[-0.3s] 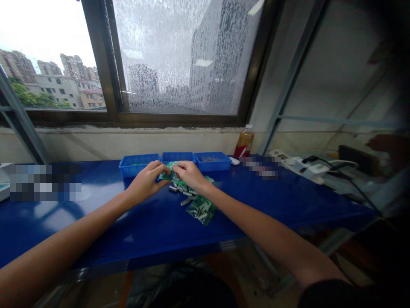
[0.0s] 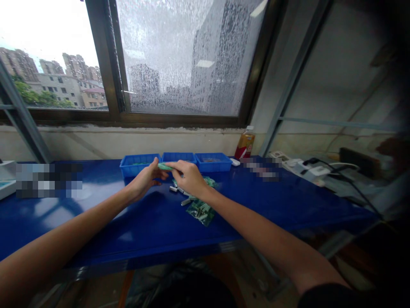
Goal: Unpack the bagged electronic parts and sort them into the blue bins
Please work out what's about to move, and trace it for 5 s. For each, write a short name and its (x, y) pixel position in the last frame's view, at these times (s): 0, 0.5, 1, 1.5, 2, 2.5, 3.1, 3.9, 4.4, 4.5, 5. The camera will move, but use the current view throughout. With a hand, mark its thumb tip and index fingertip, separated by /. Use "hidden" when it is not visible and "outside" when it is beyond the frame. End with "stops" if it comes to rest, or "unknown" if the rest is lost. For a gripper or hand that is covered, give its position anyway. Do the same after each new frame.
small green plastic bag: (165, 167) (167, 165) (169, 170) (167, 170) (138, 161) stops
small green plastic bag: hidden hidden hidden hidden (180, 178) (181, 175) (167, 163) (166, 168) (171, 167) (170, 163) (166, 161)
left hand: (161, 159)/(167, 173) (163, 169)/(163, 167) (160, 173)/(165, 173) (166, 167)/(163, 172) (140, 155)/(132, 145) (166, 174)/(166, 166) (167, 167)/(165, 168) (163, 163)/(164, 167) (168, 176)/(172, 172) (170, 174)/(171, 172) (164, 167)/(162, 166)
right hand: (173, 169)/(163, 166) (172, 159)/(168, 172) (171, 167)/(172, 176) (178, 172)/(163, 167) (177, 182)/(175, 174) (179, 169)/(182, 172) (171, 165)/(173, 170) (177, 171)/(166, 166) (174, 162)/(172, 168) (174, 165)/(171, 166) (175, 163)/(171, 165)

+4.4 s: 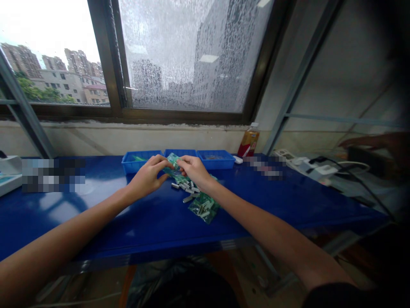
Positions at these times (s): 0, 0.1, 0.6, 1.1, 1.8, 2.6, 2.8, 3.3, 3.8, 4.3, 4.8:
small green plastic bag: (173, 164) (172, 160) (168, 157) (166, 160) (177, 166) (170, 160) (175, 165) (167, 163) (174, 165) (166, 162) (175, 165)
left hand: (170, 173)/(174, 169) (172, 171)/(173, 169) (166, 163)/(164, 162) (164, 158)/(169, 167) (171, 171)/(175, 170) (167, 166)/(168, 166) (170, 169)/(174, 169) (166, 159)/(166, 162) (170, 172)/(173, 172) (164, 156)/(170, 168) (164, 168)/(169, 165)
right hand: (176, 159)/(174, 165) (176, 161)/(173, 163) (177, 159)/(174, 162) (173, 164)/(167, 160) (178, 155)/(179, 167) (176, 160)/(173, 169) (179, 155)/(177, 170) (179, 167)/(167, 161) (176, 158)/(179, 171) (176, 165)/(166, 161) (178, 151)/(171, 165)

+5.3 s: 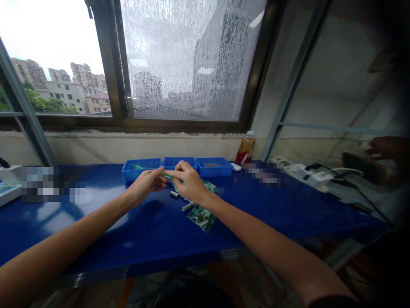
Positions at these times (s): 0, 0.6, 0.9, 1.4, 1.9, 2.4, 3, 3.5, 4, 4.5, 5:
small green plastic bag: (167, 175) (173, 169) (164, 168) (142, 163) (146, 167) hidden hidden hidden hidden hidden hidden
small clear plastic bag: hidden hidden hidden (175, 180) (175, 180) (173, 172) (179, 167) (169, 172) (168, 170) (169, 176) (169, 170)
left hand: (165, 167)/(167, 177) (171, 180)/(174, 176) (160, 161)/(164, 173) (142, 156)/(141, 161) (168, 187)/(171, 187) (169, 177)/(171, 166) (177, 193)/(182, 177) (164, 165)/(172, 177) (168, 175)/(165, 174) (167, 174)/(169, 176) (166, 169)/(169, 174)
right hand: (172, 176)/(162, 173) (174, 166)/(171, 174) (173, 172)/(164, 169) (189, 167)/(185, 164) (187, 185)/(186, 178) (179, 168)/(178, 170) (182, 166)/(184, 158) (179, 172)/(168, 167) (178, 172)/(172, 173) (171, 174)/(171, 174) (178, 172)/(169, 172)

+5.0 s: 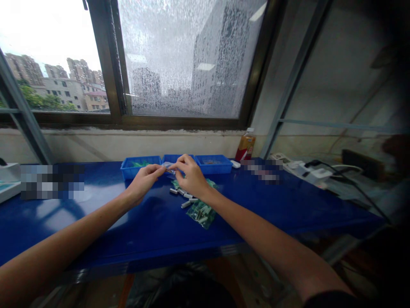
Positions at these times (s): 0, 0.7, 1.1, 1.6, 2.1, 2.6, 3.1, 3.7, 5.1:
small clear plastic bag: (168, 167) (167, 170) (167, 173) (171, 174) (165, 173) (175, 170) (204, 160) hidden hidden
small white connector: (173, 192) (173, 192) (173, 192) (173, 192) (173, 192) (173, 192) (173, 191) (168, 177) (169, 174)
left hand: (166, 167)/(169, 171) (164, 163)/(170, 172) (165, 169)/(166, 174) (170, 180)/(172, 179) (165, 166)/(167, 173) (171, 176)/(172, 175) (171, 190)/(169, 191) (166, 173)/(163, 181) (166, 173)/(167, 176)
right hand: (178, 170)/(169, 170) (171, 173)/(166, 169) (167, 179)/(163, 172) (168, 168)/(170, 178) (169, 174)/(165, 175) (180, 166)/(179, 168) (202, 159)/(205, 157) (171, 181)/(171, 177) (169, 177)/(170, 173)

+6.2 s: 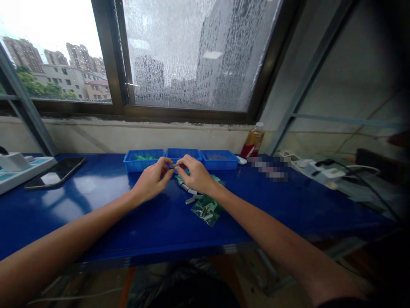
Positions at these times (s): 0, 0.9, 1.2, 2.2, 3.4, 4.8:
small white connector: (174, 166) (172, 166) (175, 167) (187, 160) hidden hidden
small white connector: hidden hidden hidden (179, 178) (175, 168) (175, 166)
left hand: (173, 170)/(173, 165) (174, 167)/(172, 166) (172, 163)/(172, 173) (175, 181)/(182, 178) (174, 169)/(174, 168) (173, 169)/(174, 166)
right hand: (177, 167)/(177, 169) (175, 165)/(175, 167) (176, 168)/(175, 167) (186, 161)/(187, 162) (177, 168)/(178, 171) (178, 166)/(178, 172)

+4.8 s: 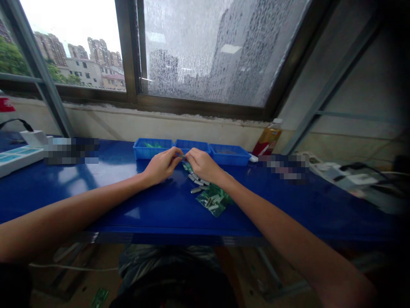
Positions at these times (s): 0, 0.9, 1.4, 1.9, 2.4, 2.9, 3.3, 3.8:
small white connector: (183, 156) (184, 155) (182, 156) (182, 154) (203, 148) hidden hidden hidden
small green plastic bag: hidden hidden hidden hidden (193, 166) (190, 160) (191, 149) (186, 156)
left hand: (181, 158)/(182, 155) (181, 157)/(181, 156) (178, 153)/(178, 160) (179, 154)/(180, 156) (184, 171)/(187, 174) (184, 164)/(190, 157) (183, 159)/(193, 154) (182, 154)/(185, 163)
right hand: (186, 155)/(186, 161) (185, 154)/(186, 161) (183, 160)/(182, 155) (182, 158)/(182, 155) (203, 147)/(205, 150) (203, 145)/(204, 146) (193, 146)/(189, 147) (188, 157)/(191, 155)

